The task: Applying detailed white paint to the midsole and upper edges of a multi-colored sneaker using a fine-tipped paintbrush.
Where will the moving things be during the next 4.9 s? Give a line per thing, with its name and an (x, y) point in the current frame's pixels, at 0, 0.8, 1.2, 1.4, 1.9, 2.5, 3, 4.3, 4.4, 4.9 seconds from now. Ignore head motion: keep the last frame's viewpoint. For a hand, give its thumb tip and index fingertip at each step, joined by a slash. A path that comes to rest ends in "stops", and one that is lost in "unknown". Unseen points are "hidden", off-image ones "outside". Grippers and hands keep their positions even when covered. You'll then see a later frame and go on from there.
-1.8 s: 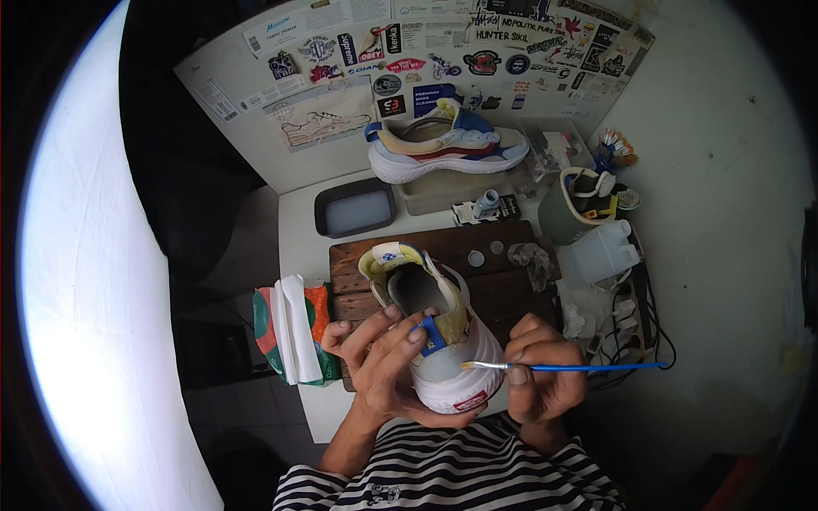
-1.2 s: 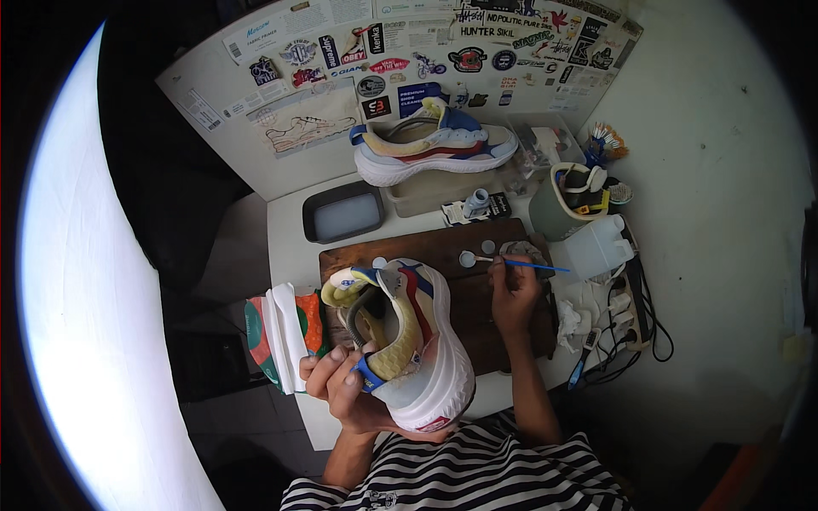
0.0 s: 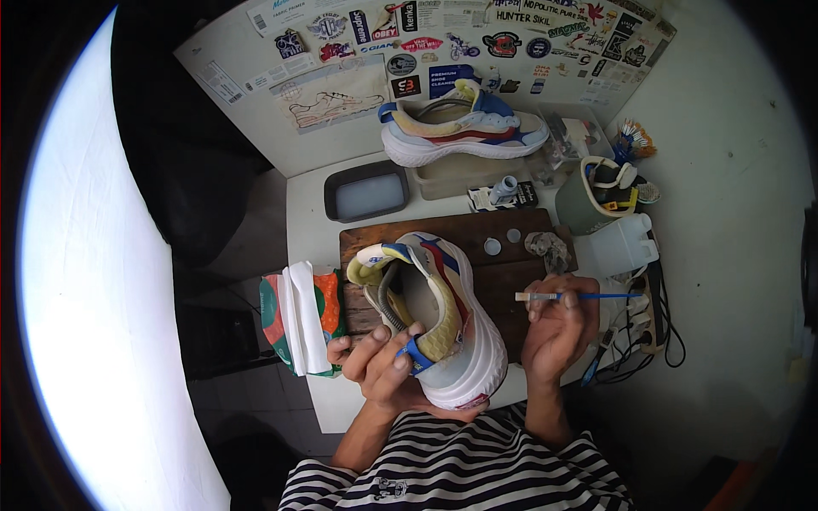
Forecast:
blue fine-tipped paintbrush: (578, 296) (557, 354) (556, 362) (554, 367) (552, 368) (566, 355) (555, 352) (560, 365) (565, 358) (571, 368)
left hand: (454, 375)/(404, 357) (452, 370)/(406, 356) (453, 373)/(403, 356) (459, 376)/(405, 355) (456, 370)/(403, 358) (462, 375)/(407, 355) (464, 381)/(406, 354) (470, 376)/(413, 349) (467, 376)/(413, 350) (461, 363)/(419, 348)
right hand: (562, 287)/(560, 282) (505, 358)/(520, 344) (503, 362)/(515, 350) (507, 365)/(523, 351) (503, 367)/(518, 352) (519, 355)/(534, 341) (511, 354)/(520, 341) (505, 362)/(523, 348) (511, 357)/(528, 344) (508, 365)/(528, 352)

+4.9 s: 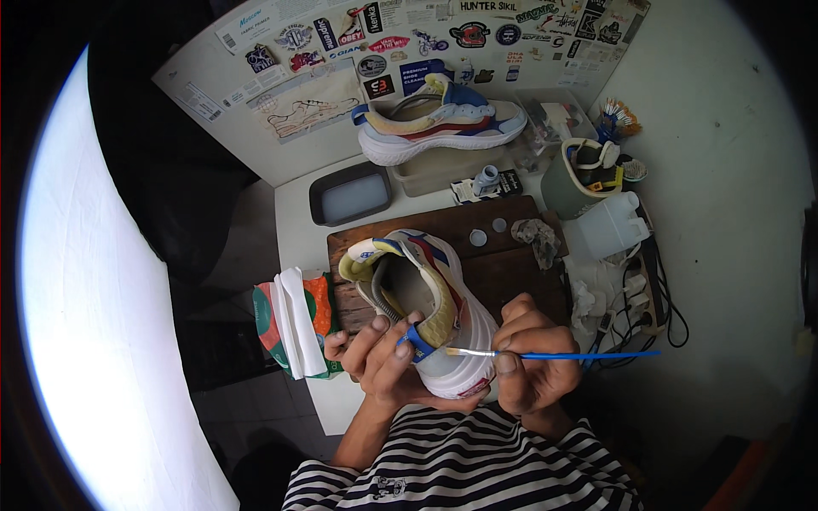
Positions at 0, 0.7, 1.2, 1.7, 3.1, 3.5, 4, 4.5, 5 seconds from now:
multi-colored sneaker: (421, 310) (419, 310) (413, 313) (406, 313) (442, 322) (442, 331) (439, 336) (417, 299) (434, 285)
blue fine-tipped paintbrush: (553, 356) (557, 338) (554, 332) (512, 379) (538, 291) (529, 290) (524, 293) (536, 246) (527, 228)
left hand: (447, 357)/(399, 345) (452, 371)/(390, 351) (449, 379)/(362, 356) (438, 367)/(364, 359) (467, 412)/(428, 400) (437, 424)/(421, 419) (438, 432)/(444, 395) (414, 401)/(417, 370) (403, 376)/(416, 340)
right hand: (489, 357)/(506, 343) (499, 345)/(512, 332) (506, 347)/(517, 332) (460, 379)/(465, 372) (538, 291)/(530, 278) (522, 291)/(517, 280) (516, 296)/(510, 285) (513, 252)/(513, 241) (501, 237)/(504, 229)

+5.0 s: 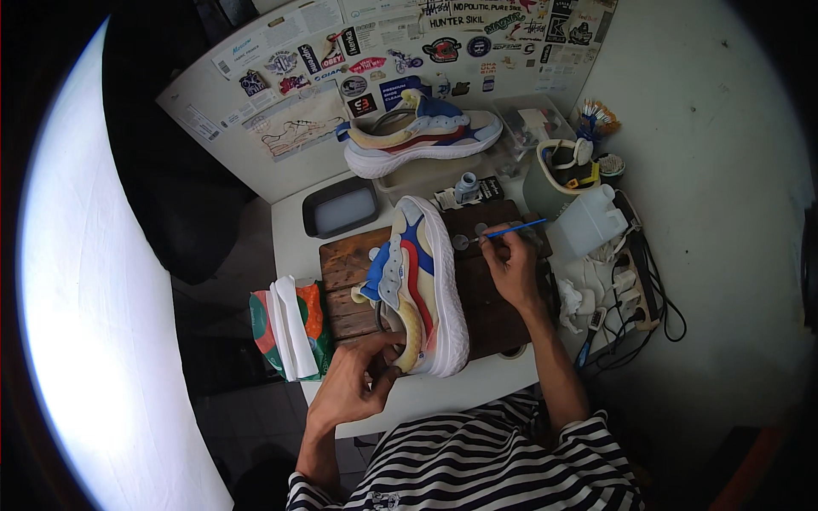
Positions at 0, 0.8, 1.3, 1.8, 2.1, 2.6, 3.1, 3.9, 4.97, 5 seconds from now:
multi-colored sneaker: (417, 286) (421, 291) (431, 296) (432, 305) stops
blue fine-tipped paintbrush: (509, 230) (509, 228) (537, 325) (519, 327) (511, 327) (506, 336) (504, 339) (502, 338) (501, 314) (505, 312)
left hand: (389, 375)/(401, 339) (396, 383)/(412, 350) (392, 370)/(414, 333) (388, 376)/(415, 337) (388, 380)/(415, 340) stops
right hand: (484, 241)/(487, 233) (490, 241)/(490, 234) (502, 349)/(500, 338) (478, 354)/(475, 342) (472, 353)/(469, 343) (467, 360)/(466, 349) (466, 364)/(464, 354) (463, 364)/(461, 352) (467, 351)/(465, 342) (468, 350)/(466, 341)

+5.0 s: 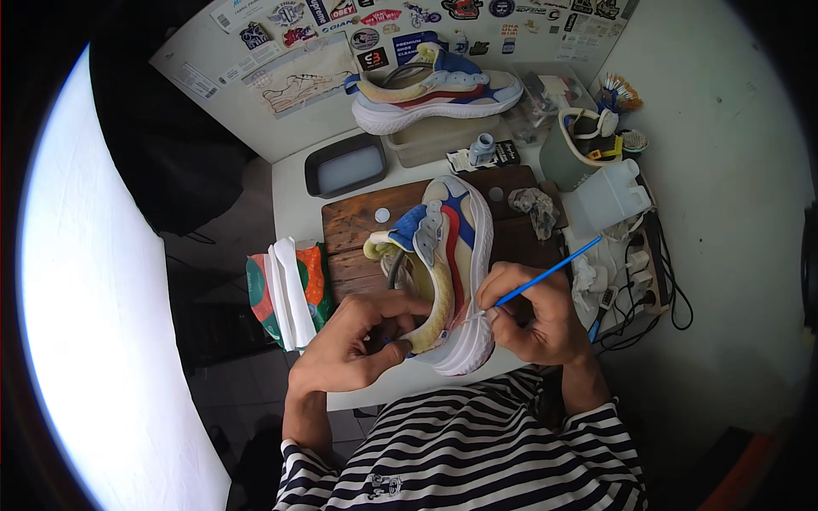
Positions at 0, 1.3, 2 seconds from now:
multi-colored sneaker: (444, 272) (413, 242) (421, 242)
blue fine-tipped paintbrush: (529, 282) (511, 193) (544, 262)
left hand: (397, 354)/(428, 314) (367, 325)/(388, 289) (387, 329)/(407, 288)
right hand: (487, 322)/(485, 312) (490, 204)/(494, 196) (507, 269)/(508, 263)

